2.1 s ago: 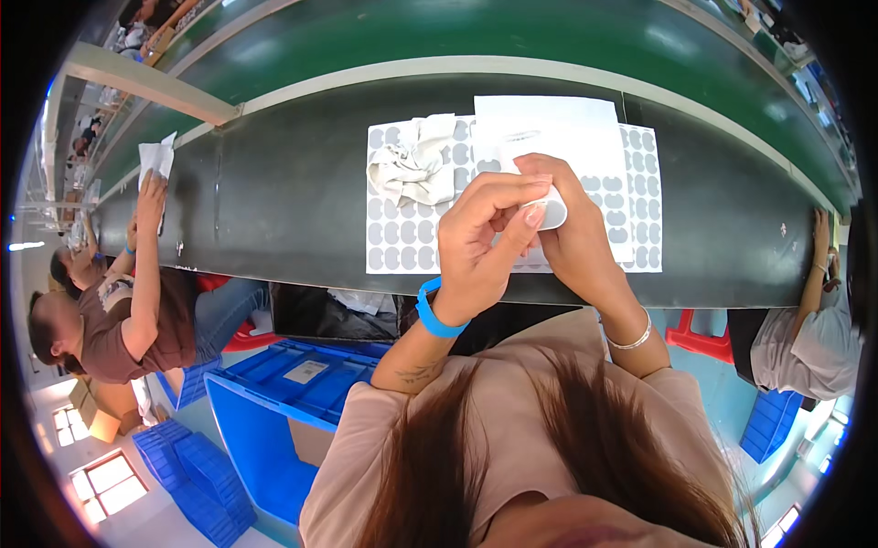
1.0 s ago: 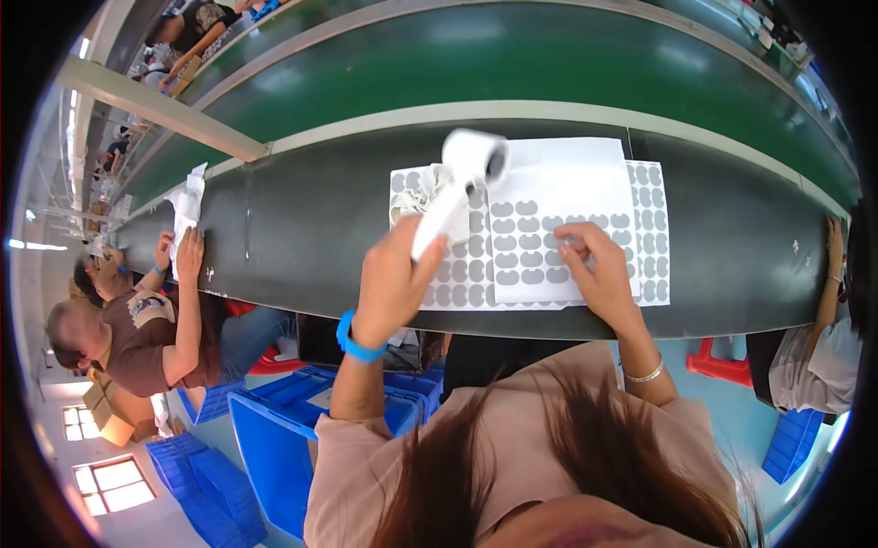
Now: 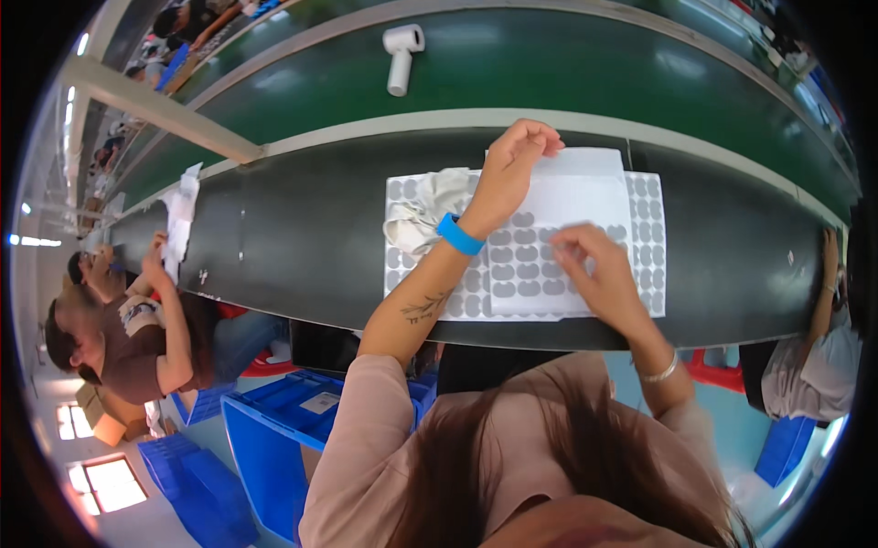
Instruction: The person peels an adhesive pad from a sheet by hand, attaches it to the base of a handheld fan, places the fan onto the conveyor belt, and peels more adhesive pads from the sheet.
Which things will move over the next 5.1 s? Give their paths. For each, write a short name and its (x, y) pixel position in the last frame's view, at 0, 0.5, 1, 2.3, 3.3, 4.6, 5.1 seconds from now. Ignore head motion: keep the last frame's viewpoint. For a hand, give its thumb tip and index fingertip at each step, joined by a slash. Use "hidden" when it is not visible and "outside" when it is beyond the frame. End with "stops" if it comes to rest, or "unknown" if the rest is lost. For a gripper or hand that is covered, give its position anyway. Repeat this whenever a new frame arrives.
left hand: (542, 140)/(555, 139) (567, 187)/(568, 185) (552, 187)/(559, 183) (528, 186)/(514, 178) stops
right hand: (563, 256)/(558, 244) (570, 204)/(572, 183) (593, 186)/(587, 180) (545, 233)/(543, 218) (542, 235)/(538, 219) (534, 223)/(536, 194) (538, 221)/(538, 189)

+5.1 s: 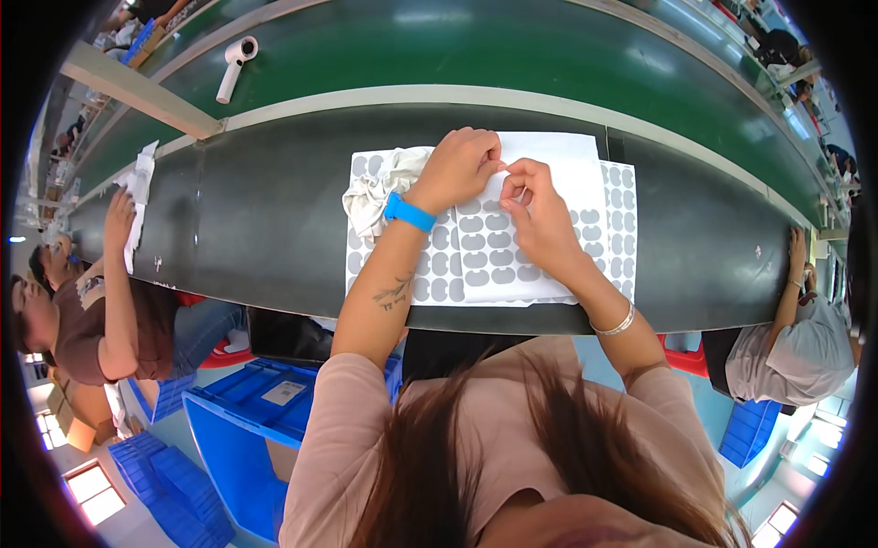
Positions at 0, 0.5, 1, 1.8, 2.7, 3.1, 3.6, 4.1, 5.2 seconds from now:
gray adhesive pad: (502, 169) (513, 170) (524, 173) (523, 174) (535, 165) (536, 169) (534, 163) (539, 170) (567, 125)
left hand: (501, 161)/(491, 158) (508, 164)/(510, 143) (511, 168)/(511, 148) (512, 170)/(514, 150) (523, 167)/(527, 144) (528, 166)/(539, 158) (520, 166)/(522, 148) (525, 164)/(530, 150) (526, 168)/(547, 159)
right hand: (511, 201)/(514, 169) (567, 167)/(571, 158) (545, 185)/(541, 175) (535, 187)/(536, 179) (545, 183)/(550, 172) (543, 187)/(546, 175) (546, 183)/(552, 163) (554, 179)/(558, 172) (554, 183)/(573, 140)

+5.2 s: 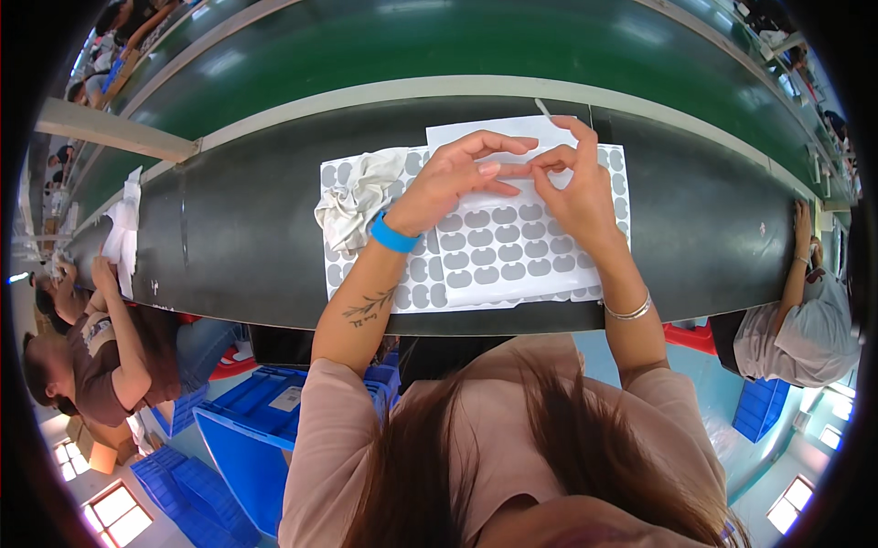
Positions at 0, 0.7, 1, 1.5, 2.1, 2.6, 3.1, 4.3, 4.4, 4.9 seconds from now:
gray adhesive pad: (543, 108) (584, 81) (580, 86) (565, 94) (544, 95) (541, 97) (548, 95) (565, 84) (561, 85) (570, 87)
left hand: (496, 162)/(524, 148) (461, 129)/(516, 118) (462, 132)/(520, 120) (491, 148)/(496, 123) (513, 171)/(502, 139) (501, 152)/(508, 140) (497, 143)/(503, 128) (488, 143)/(486, 128) (493, 143)/(495, 128) (489, 141)/(493, 120)
right hand: (535, 172)/(551, 123) (545, 154)/(582, 104) (547, 154)/(581, 106) (559, 150)/(570, 109) (540, 174)/(548, 111) (552, 176)/(549, 111) (565, 173)/(556, 107) (561, 185)/(566, 95) (565, 186)/(564, 97) (545, 164)/(570, 102)

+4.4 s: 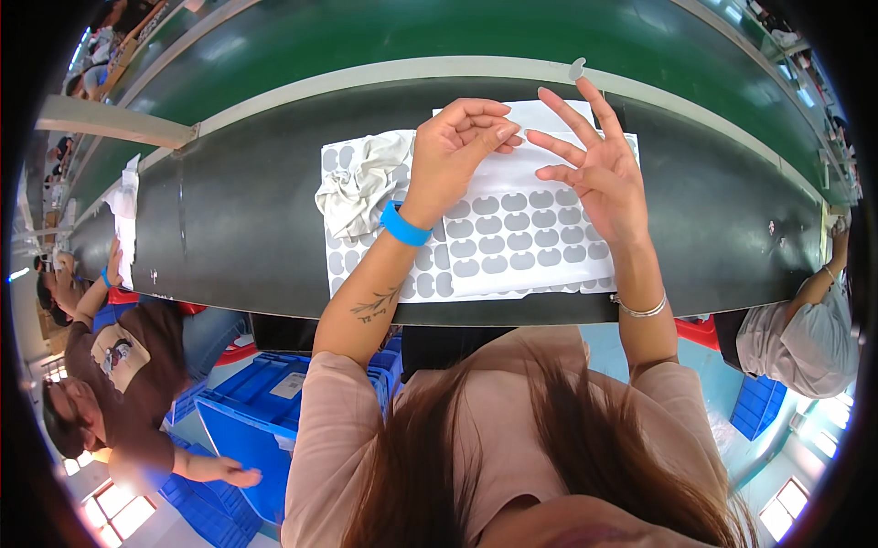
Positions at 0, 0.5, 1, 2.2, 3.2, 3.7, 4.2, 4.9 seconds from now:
left hand: (504, 126)/(506, 111) (500, 124)/(504, 102) (502, 132)/(517, 107) (502, 130)/(534, 122) (517, 154)/(527, 145) (513, 143)/(523, 136) (506, 155)/(516, 148) (508, 153)/(518, 148)
right hand: (579, 173)/(578, 81) (557, 150)/(584, 86) (546, 156)/(576, 90) (556, 153)/(576, 87) unknown

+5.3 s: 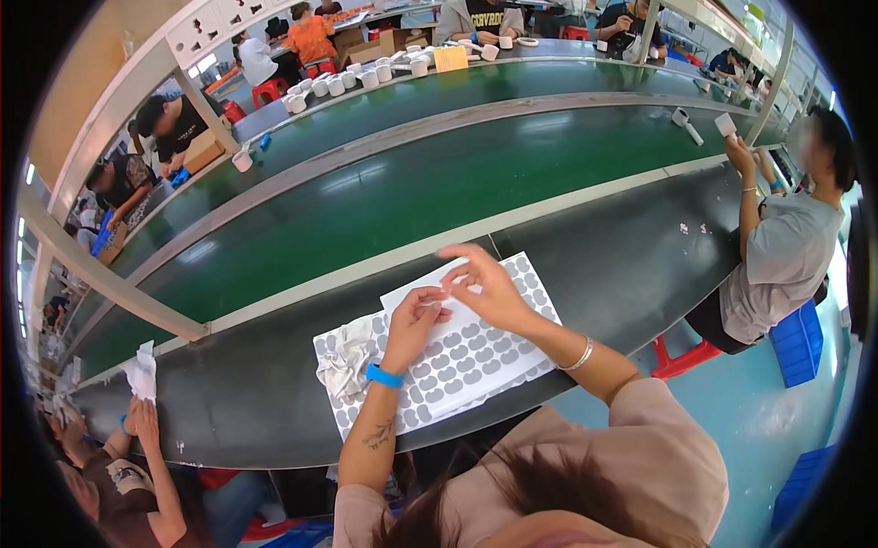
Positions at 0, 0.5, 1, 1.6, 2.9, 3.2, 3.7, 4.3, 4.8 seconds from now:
gray adhesive pad: hidden (434, 274) (433, 262) (429, 264) (436, 254) (435, 255) (435, 264) (444, 290) (447, 286)
left hand: (438, 306)/(442, 294) (435, 310)/(437, 296) (438, 313)/(442, 301) (421, 307)/(425, 304) (422, 310)/(418, 313) (420, 304)/(421, 303) (433, 303)/(436, 301) (446, 307)/(446, 306) (441, 303)/(444, 300)
right hand: (450, 286)/(444, 253) (449, 307)/(445, 278) (447, 304)/(446, 269) (446, 321)/(444, 270) (450, 330)/(442, 263) (447, 330)/(442, 264) (453, 314)/(445, 268) (459, 290)/(455, 288) (461, 284)/(460, 282)

